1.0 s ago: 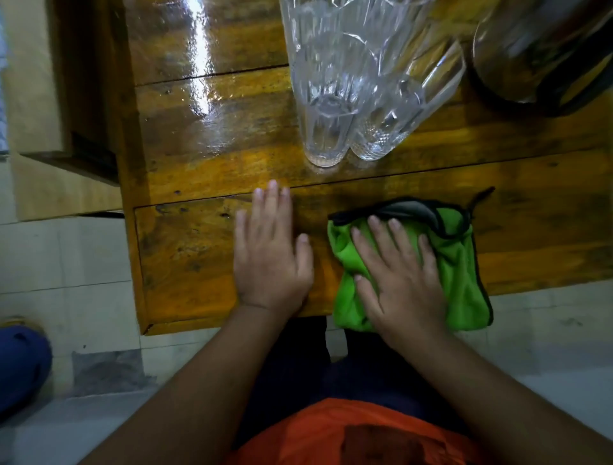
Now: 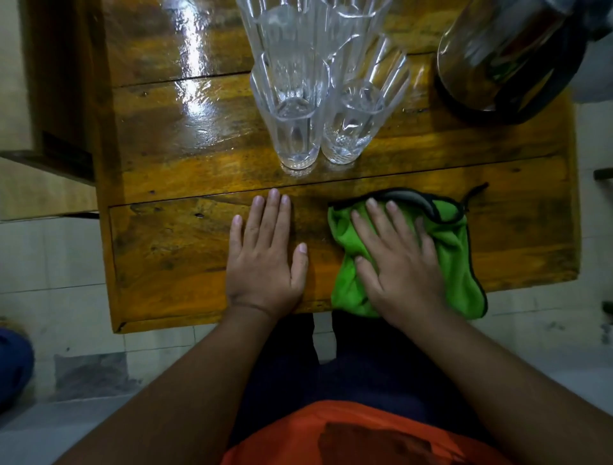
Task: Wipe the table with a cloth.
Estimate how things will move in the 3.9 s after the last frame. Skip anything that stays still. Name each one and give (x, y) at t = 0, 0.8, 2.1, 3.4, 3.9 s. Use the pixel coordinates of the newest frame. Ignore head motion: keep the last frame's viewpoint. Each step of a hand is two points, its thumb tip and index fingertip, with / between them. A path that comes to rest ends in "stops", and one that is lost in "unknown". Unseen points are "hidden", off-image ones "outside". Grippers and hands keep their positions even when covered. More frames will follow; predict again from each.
green cloth with black trim: (406, 255) (431, 259) (440, 250) (485, 239) (504, 213)
left hand: (298, 243)/(278, 197) (333, 235)/(310, 188) (336, 237)/(316, 191) (392, 229)/(367, 180) (405, 228)/(384, 180)
right hand: (359, 249)/(359, 203) (384, 264)/(386, 216) (388, 263)/(392, 213) (437, 247)/(445, 196) (446, 222)/(461, 167)

